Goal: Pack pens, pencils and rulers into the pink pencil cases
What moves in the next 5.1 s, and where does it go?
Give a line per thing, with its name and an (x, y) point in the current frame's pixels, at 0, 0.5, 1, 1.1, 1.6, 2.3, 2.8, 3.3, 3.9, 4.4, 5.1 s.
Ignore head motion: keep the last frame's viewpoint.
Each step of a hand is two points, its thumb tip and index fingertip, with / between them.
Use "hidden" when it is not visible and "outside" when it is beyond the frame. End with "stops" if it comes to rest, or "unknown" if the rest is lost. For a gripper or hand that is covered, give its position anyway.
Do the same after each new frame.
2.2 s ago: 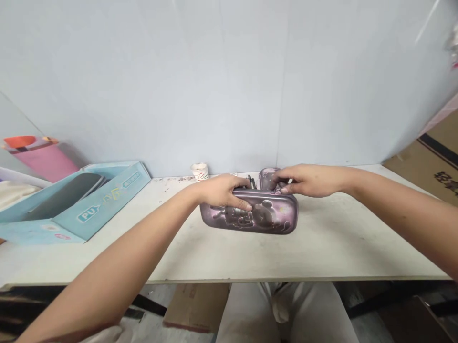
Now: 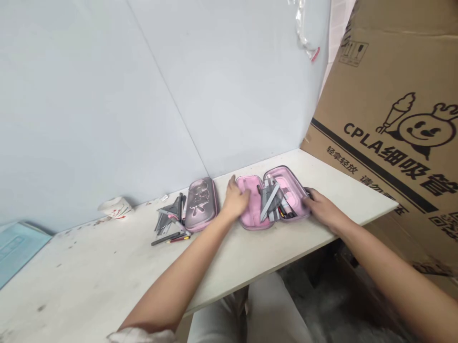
pink embossed pencil case: (273, 198) (291, 163) (253, 181) (253, 184) (276, 160) (249, 170) (235, 171) (256, 185) (311, 250) (302, 192) (276, 183)
bunch of pens, pencils and rulers: (276, 202) (280, 171) (232, 204) (224, 211) (225, 210) (203, 238) (203, 238) (203, 238) (203, 238) (203, 238) (209, 190)
left hand: (255, 190)/(244, 178) (295, 162)/(284, 146) (253, 181)/(250, 171) (251, 190)/(247, 177) (248, 196)/(251, 189) (232, 162)/(249, 162) (227, 169)/(236, 169) (249, 177)/(244, 170) (318, 235)/(322, 213) unknown
right hand: (303, 196)/(299, 188) (313, 173)/(308, 148) (254, 188)/(248, 168) (249, 192)/(243, 172) (293, 163)/(295, 146) (279, 161)/(268, 169) (250, 197)/(253, 209) (288, 177)/(288, 189) (314, 200)/(313, 203) (299, 190)/(302, 178) (236, 206)/(241, 202)

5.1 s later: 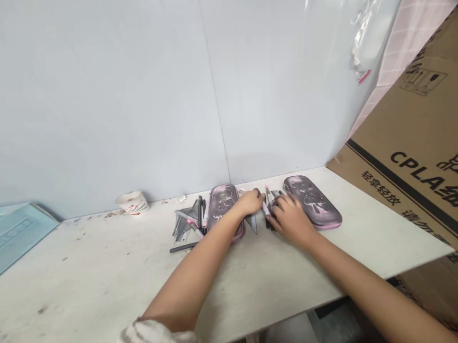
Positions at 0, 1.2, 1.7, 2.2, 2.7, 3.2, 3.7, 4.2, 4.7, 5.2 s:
bunch of pens, pencils and rulers: (271, 204) (281, 209) stops
thick pink marker: (263, 206) (265, 197) (248, 191) (244, 188) (253, 191) (252, 227) stops
slim pink and grey pen: (273, 198) (273, 198) (273, 198) (273, 198) (273, 198) (274, 193) (279, 188) (278, 190) stops
left hand: (264, 197)/(261, 200) (248, 173)/(263, 182) (242, 176)/(246, 178) (238, 175)/(243, 176) (244, 176)/(248, 176) (261, 192)/(265, 185) (271, 192)/(268, 195) stops
right hand: (268, 220)/(271, 216) (271, 213)/(274, 217) (281, 244)/(284, 251) (264, 222)/(269, 224) (262, 218)/(268, 217) (278, 202)/(279, 203) (287, 185)/(290, 192) (289, 189)/(286, 187) stops

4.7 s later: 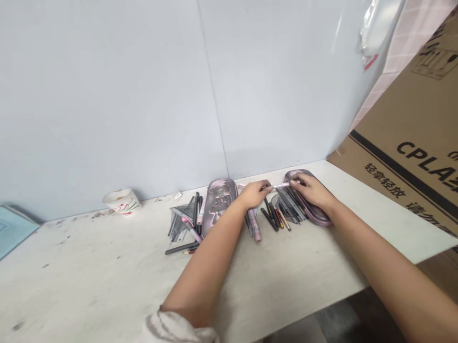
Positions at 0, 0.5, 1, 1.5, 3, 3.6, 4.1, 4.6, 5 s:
pink embossed pencil case: (219, 205) (219, 205) (219, 205) (219, 205) (219, 205) (219, 205) (219, 205) (225, 209) (241, 206)
slim pink and grey pen: (280, 186) (280, 185) (279, 184) (281, 184) (283, 183) (281, 186) (273, 210) stops
left hand: (272, 188)/(271, 192) (271, 187)/(270, 190) (272, 188)/(270, 188) (271, 187)/(269, 193) (273, 188)/(271, 195) (273, 186)/(269, 188) (258, 187)/(255, 180) (239, 216)/(234, 201) (250, 212)/(238, 196)
right hand: (291, 182)/(289, 183) (290, 181)/(288, 180) (291, 181)/(289, 177) (293, 180)/(290, 180) (293, 181)/(291, 182) (285, 187)/(292, 198) (313, 192)/(310, 189) (288, 201)/(287, 194) (261, 220)/(260, 208)

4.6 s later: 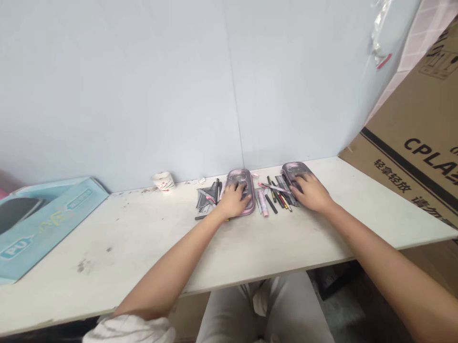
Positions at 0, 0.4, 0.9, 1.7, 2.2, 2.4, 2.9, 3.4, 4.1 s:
pink embossed pencil case: (239, 191) (252, 189) (241, 178) (207, 185) (210, 186) (211, 187) (208, 186) (220, 178) (199, 180)
left hand: (250, 195)/(246, 184) (259, 192)/(250, 180) unknown
right hand: (292, 186)/(292, 181) (267, 198)/(267, 190) (253, 200)/(255, 187) (229, 196)/(238, 189) (236, 195)/(239, 191) (241, 195)/(240, 191) (245, 189)/(244, 187) (237, 194)/(236, 194) (240, 197)/(239, 197)

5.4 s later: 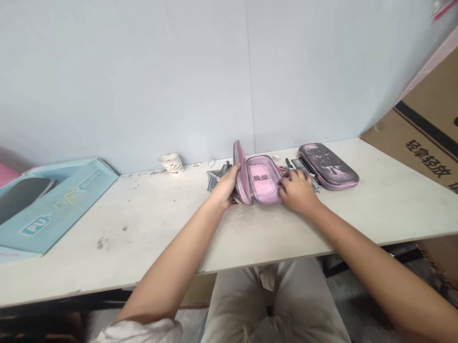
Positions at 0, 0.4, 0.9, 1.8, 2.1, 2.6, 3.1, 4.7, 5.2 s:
pink embossed pencil case: (258, 178) (281, 174) (284, 176) (288, 178) stops
thick pink marker: hidden (236, 175) (235, 178) (233, 185) (217, 191) (190, 182) (188, 189) hidden (182, 190)
left hand: (242, 164)/(246, 170) (259, 172)/(256, 164) (243, 173)/(237, 168) (231, 176)/(235, 188) (221, 177)/(226, 188) (190, 167)/(196, 180) (190, 169)/(195, 179) unknown
right hand: (282, 187)/(280, 184) (311, 181)/(306, 179) (301, 177)/(297, 175) (230, 171)/(231, 172) (215, 175)/(216, 171) (199, 166)/(198, 163) (201, 189)/(205, 188) (214, 189)/(210, 185) (204, 196)/(202, 196)

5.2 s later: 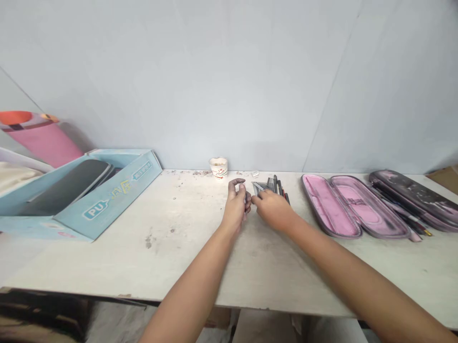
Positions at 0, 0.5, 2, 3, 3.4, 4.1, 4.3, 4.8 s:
thick pink marker: (241, 195) (277, 200) (287, 202) (267, 204) (266, 203) (302, 185) (356, 182) (378, 200)
left hand: (246, 184)/(245, 183) (287, 200)/(285, 203) (286, 191)/(287, 206) (258, 185)/(269, 191) (255, 184)/(267, 190) (293, 168)/(305, 175) (366, 192)/(358, 188) (380, 222)/(370, 212)
right hand: (259, 205)/(254, 204) (302, 193)/(295, 186) (305, 204)/(292, 189) (295, 211)/(276, 210) (296, 211)/(276, 210) (310, 204)/(305, 189) (364, 193)/(357, 185) (385, 201)/(384, 201)

